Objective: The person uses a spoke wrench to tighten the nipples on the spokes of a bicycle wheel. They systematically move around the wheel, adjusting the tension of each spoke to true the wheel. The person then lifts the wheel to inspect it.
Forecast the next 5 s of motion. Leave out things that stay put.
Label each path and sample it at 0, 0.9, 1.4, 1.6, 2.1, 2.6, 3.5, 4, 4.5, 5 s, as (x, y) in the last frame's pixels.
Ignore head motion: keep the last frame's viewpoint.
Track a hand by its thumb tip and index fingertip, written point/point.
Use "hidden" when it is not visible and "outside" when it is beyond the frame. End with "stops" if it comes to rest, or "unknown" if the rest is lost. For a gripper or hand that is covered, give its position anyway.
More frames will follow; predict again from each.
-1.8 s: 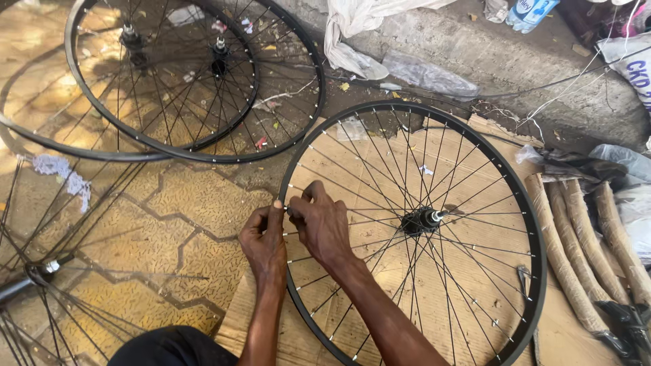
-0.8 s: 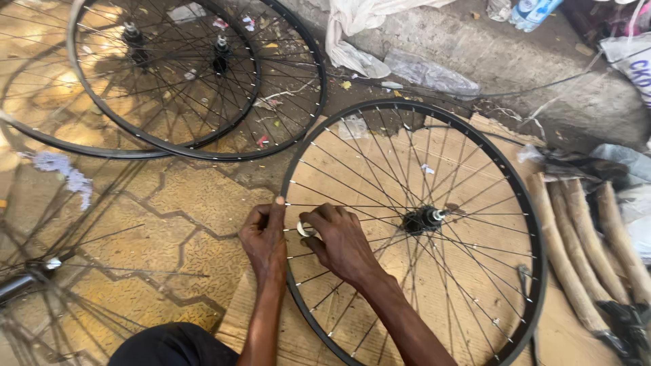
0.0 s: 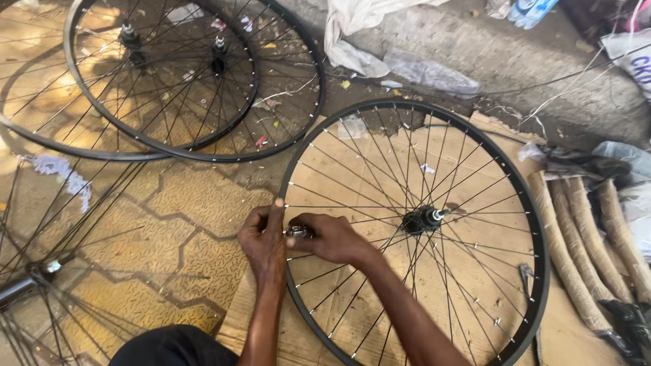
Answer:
round silver spoke wrench: (298, 232) (290, 237) (308, 213) (293, 219) (292, 217) (292, 215) (292, 234) (292, 244) (290, 243) (295, 240)
left hand: (278, 204)/(283, 214) (275, 204)/(280, 217) (275, 202)/(280, 221) (274, 205)/(277, 229) stops
right hand: (288, 246)/(294, 230) (294, 242)/(293, 238) (306, 226)/(303, 209) (294, 229)/(287, 212) (293, 229)/(301, 213) (286, 230)/(293, 215) (296, 226)/(289, 217) (298, 254)/(288, 240) (292, 249)/(301, 240) (294, 254)/(296, 239)

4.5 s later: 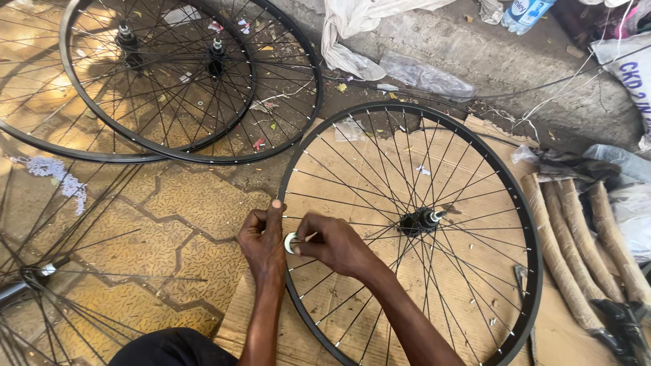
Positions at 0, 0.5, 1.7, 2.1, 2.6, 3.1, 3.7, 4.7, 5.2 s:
round silver spoke wrench: (291, 243) (295, 240) (291, 246) (295, 241) (293, 196) (306, 214) (292, 217) stops
left hand: (276, 203)/(276, 230) (276, 204)/(278, 227) (277, 204)/(276, 229) (276, 204)/(277, 227) (275, 203)/(285, 205) (273, 203)/(285, 208) (274, 205)/(278, 229) stops
right hand: (293, 249)/(302, 240) (294, 254)/(296, 239) (297, 251)/(299, 241) (294, 254)/(301, 234) (299, 194)/(303, 198) (306, 229)/(304, 204) (289, 237)/(299, 222) (291, 226)/(299, 216) (297, 223)/(294, 224)

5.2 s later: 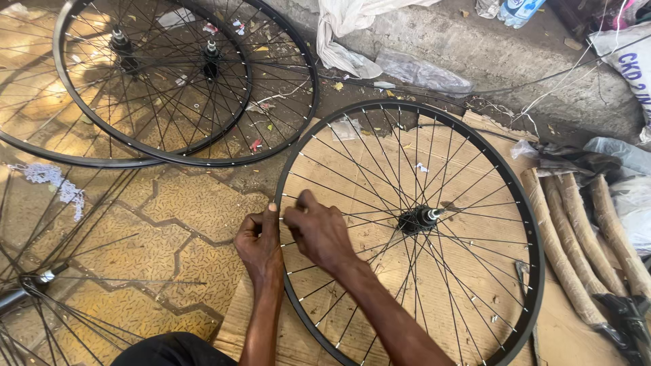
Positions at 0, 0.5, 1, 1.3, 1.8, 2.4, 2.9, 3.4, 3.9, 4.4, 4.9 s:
round silver spoke wrench: (290, 220) (288, 218) (296, 219) (304, 241) (293, 241) stops
right hand: (294, 223)/(291, 225) (283, 220)/(294, 222) (296, 234)/(296, 206) (305, 249)/(294, 229) (291, 264)/(296, 246) (290, 250)/(295, 231) (295, 249)/(299, 241) (293, 254)/(293, 248) (288, 244)/(293, 243) (291, 250)/(290, 238) (295, 254)/(297, 249)

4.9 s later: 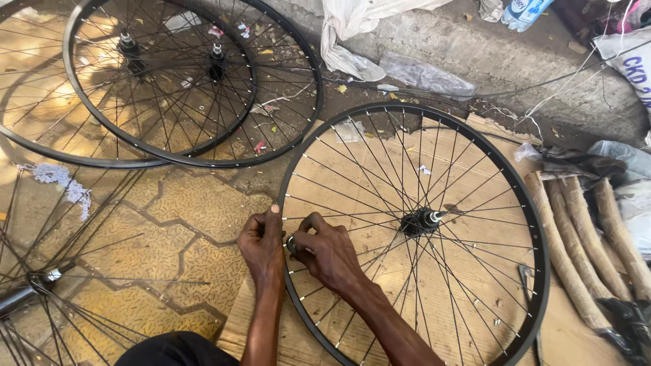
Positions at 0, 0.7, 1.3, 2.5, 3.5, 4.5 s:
round silver spoke wrench: (292, 244) (295, 220) (289, 222) (290, 223) (292, 244) (292, 242)
right hand: (297, 256)/(299, 251) (292, 234)/(291, 207) (299, 224)/(305, 216) (289, 212)/(301, 217) (290, 259)/(298, 244) (295, 255)/(299, 242)

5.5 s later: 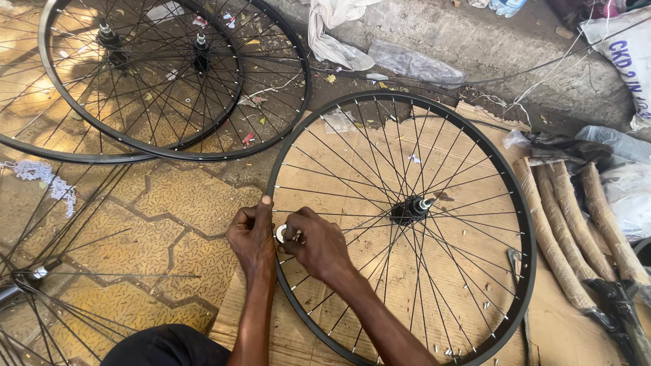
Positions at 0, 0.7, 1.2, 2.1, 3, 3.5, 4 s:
round silver spoke wrench: (284, 234) (282, 236) (283, 197) (284, 215) (280, 218) (297, 228) (289, 238)
left hand: (265, 201)/(266, 226) (264, 199)/(268, 219) (265, 202)/(274, 203) (263, 199)/(265, 222) stops
right hand: (284, 249)/(292, 243) (288, 239)/(288, 225) (278, 210)/(288, 189) (287, 220)/(287, 209) (274, 220)/(284, 217) (296, 244)/(295, 219) (291, 256)/(286, 230)

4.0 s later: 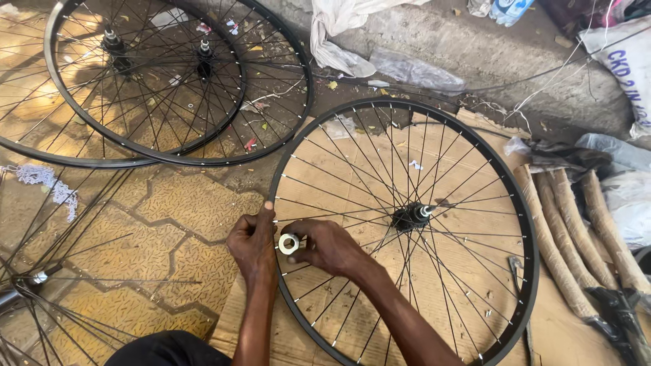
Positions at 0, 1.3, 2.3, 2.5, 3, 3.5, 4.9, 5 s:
round silver spoke wrench: (289, 243) (285, 230) (282, 217) (285, 215) (284, 214) (285, 214) (282, 213) (279, 214)
right hand: (291, 262)/(285, 235) (284, 231)/(292, 231) (283, 204)/(291, 208) (278, 225)/(293, 213) (281, 222)/(295, 204) (281, 228)/(292, 202) (277, 221)/(289, 222) (279, 228)/(285, 221)

